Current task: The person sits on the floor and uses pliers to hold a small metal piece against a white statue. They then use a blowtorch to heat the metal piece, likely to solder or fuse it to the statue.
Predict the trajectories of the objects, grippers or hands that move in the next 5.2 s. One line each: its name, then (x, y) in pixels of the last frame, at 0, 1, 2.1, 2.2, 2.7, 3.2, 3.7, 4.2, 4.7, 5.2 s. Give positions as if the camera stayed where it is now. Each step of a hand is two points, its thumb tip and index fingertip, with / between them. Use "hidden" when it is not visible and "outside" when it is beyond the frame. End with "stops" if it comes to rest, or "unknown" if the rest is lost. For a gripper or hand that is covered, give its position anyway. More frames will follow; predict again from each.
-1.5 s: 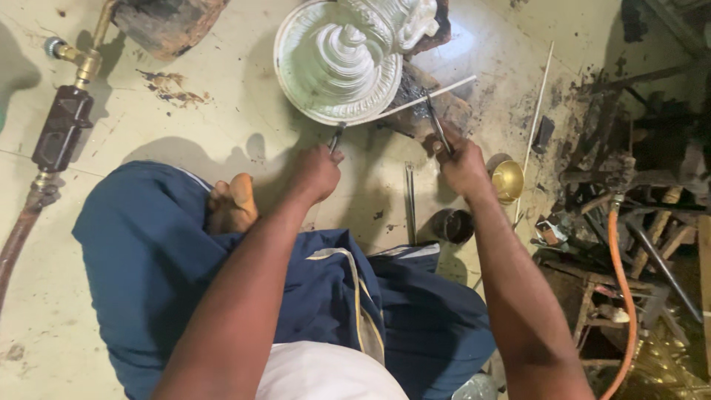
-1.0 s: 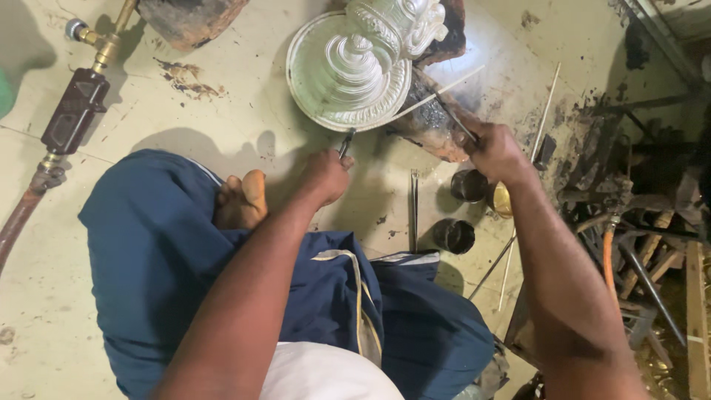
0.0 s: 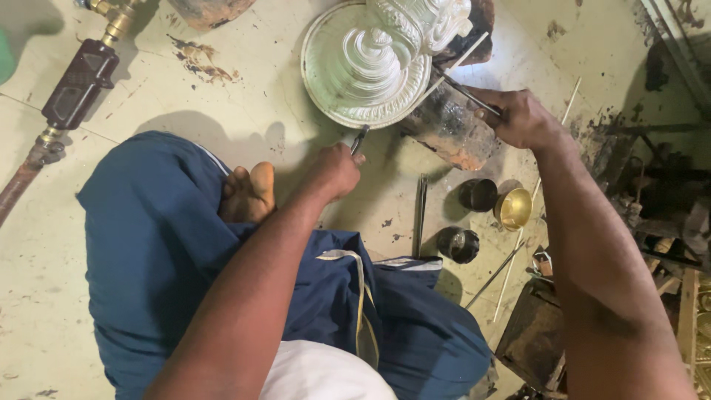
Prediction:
silver-white statue head: (381, 53) (376, 55) (438, 91) (438, 90) (434, 83) (434, 82) (434, 82) (435, 82) (431, 75) (427, 72)
long steel tongs: (472, 98) (413, 153) (394, 181) (389, 179) (373, 161) (378, 169) (435, 197) (448, 192) (455, 171) (436, 195)
thin silver rim strip: (442, 78) (435, 81) (451, 160) (447, 160) (435, 154) (437, 155) (437, 155) (437, 155) (443, 138) (441, 138)
right hand: (481, 113)/(469, 90) (405, 173)/(412, 136) (376, 204)/(378, 186) (370, 198)/(372, 182) (356, 179)/(362, 167) (365, 191)/(364, 180) (427, 211)/(424, 196) (437, 202)/(449, 180) (448, 190)/(456, 168) (428, 212)/(439, 184)

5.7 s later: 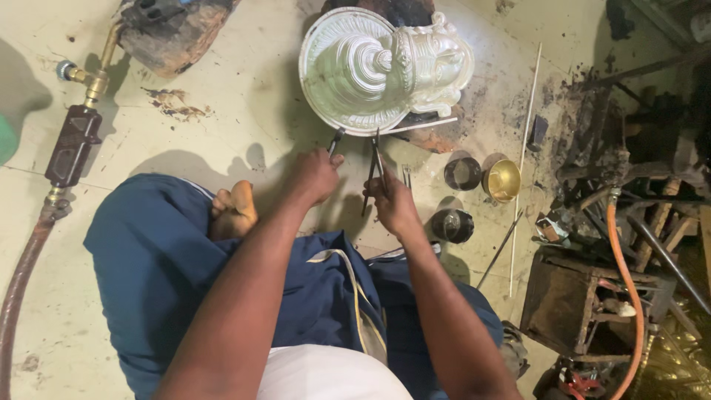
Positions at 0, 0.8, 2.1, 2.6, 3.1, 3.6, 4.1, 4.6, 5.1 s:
silver-white statue head: (383, 70) (384, 71) (372, 64) (371, 61) (374, 62) (380, 67) stops
long steel tongs: (375, 167) (379, 165) (360, 133) (366, 132) (372, 136) (396, 179) (391, 170) (381, 164) (382, 159)
thin silver rim strip: (414, 127) (412, 128) (380, 128) (378, 127) (377, 129) (403, 128) (408, 127) stops
left hand: (339, 156)/(325, 163) (341, 156)/(325, 162) (332, 157)/(325, 166) (326, 163)/(326, 168) (333, 155)/(330, 166) (336, 151)/(325, 158) stops
right hand: (374, 186)/(377, 162) (375, 182)/(371, 175) (370, 144)/(395, 149) (388, 136)/(400, 133) (406, 144)/(407, 148) (408, 202)/(406, 206) (401, 190)/(397, 195) (392, 183)/(387, 190) (391, 177)/(386, 185)

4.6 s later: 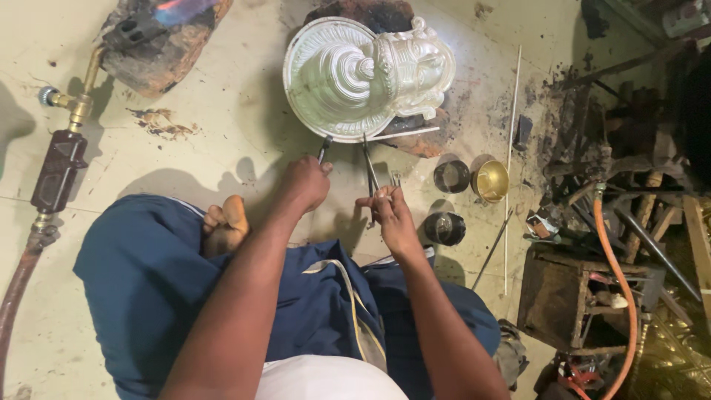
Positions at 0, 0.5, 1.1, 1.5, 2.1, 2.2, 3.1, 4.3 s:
long steel tongs: (370, 173) (370, 169) (368, 166) (369, 166) (353, 178) (356, 177) (354, 164) (351, 169)
right hand: (382, 192)/(377, 199) (380, 186)/(376, 193) (369, 189)/(364, 194) (369, 193)/(363, 192) (353, 208)/(353, 193) (352, 202)/(352, 189) (346, 183)/(344, 174) (345, 189)/(346, 186)

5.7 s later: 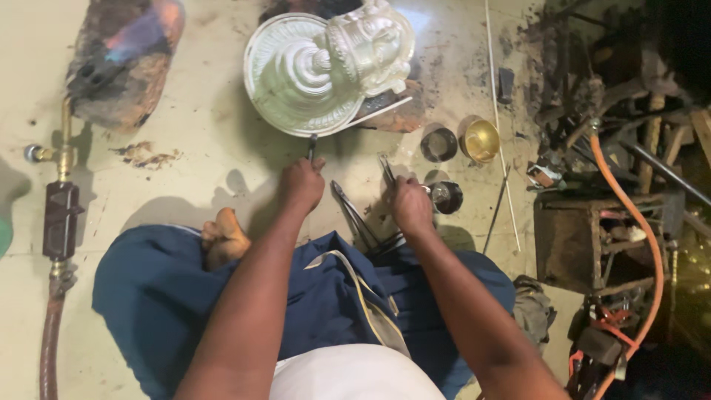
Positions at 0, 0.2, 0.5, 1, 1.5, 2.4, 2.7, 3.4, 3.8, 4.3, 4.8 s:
thin steel tweezers: (389, 173) (395, 163) (477, 199) (469, 200) (464, 198) (465, 208) (469, 202) (467, 199) stops
right hand: (392, 191)/(397, 186) (409, 187)/(409, 180) (494, 215)/(492, 210) (480, 211)/(475, 212) (479, 209)/(474, 211) (475, 216)/(471, 210) (481, 208)/(477, 206) (480, 205)/(475, 205) (483, 206)/(479, 209) (476, 210)/(474, 203) (480, 208)/(475, 209)

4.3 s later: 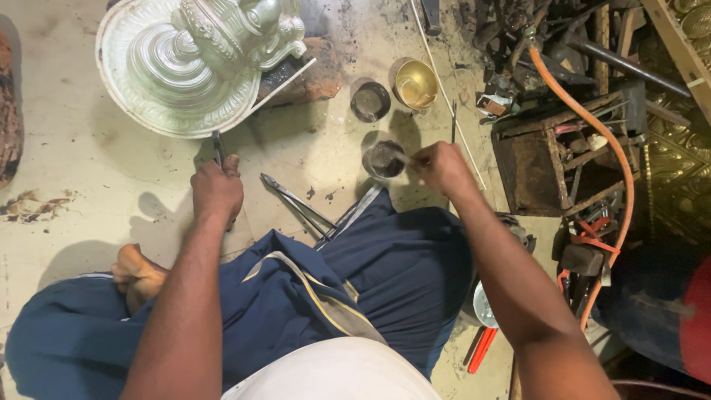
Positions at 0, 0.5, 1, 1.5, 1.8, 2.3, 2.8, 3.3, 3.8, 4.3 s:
thin steel tweezers: (404, 160) (399, 158) (396, 156) (399, 157) (394, 159) (386, 160) (391, 165) (388, 160) (395, 159) (396, 153)
right hand: (414, 167)/(412, 160) (417, 164)/(413, 167) (412, 166)/(409, 161) (416, 164)/(412, 162) (411, 163)/(409, 164) (398, 164)/(393, 166) (408, 175)/(405, 169) (402, 170)/(400, 165) (415, 168)/(411, 169) (414, 160)/(410, 161)

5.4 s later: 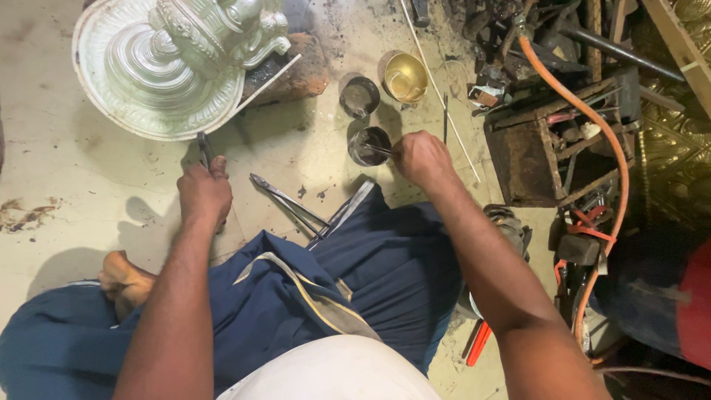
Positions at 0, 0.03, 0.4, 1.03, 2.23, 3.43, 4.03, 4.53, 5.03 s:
silver-white statue head: (178, 58) (178, 58) (177, 60) (178, 58) (178, 61) (177, 66) (160, 54) (156, 56) (154, 56)
thin steel tweezers: (381, 150) (380, 150) (386, 148) (381, 142) (384, 149) (345, 142) (138, 158) stops
left hand: (221, 157)/(221, 181) (221, 157)/(220, 181) (221, 157)/(220, 178) (223, 156)/(223, 182) (223, 157)/(223, 182) (217, 161)/(223, 166) (207, 165)/(213, 178) stops
right hand: (399, 157)/(394, 156) (399, 158)/(394, 156) (403, 154)/(399, 156) (400, 148)/(395, 153) (404, 153)/(401, 156) (379, 152)/(368, 142) (164, 152)/(168, 156) (167, 153)/(177, 155) (164, 151)/(178, 152)

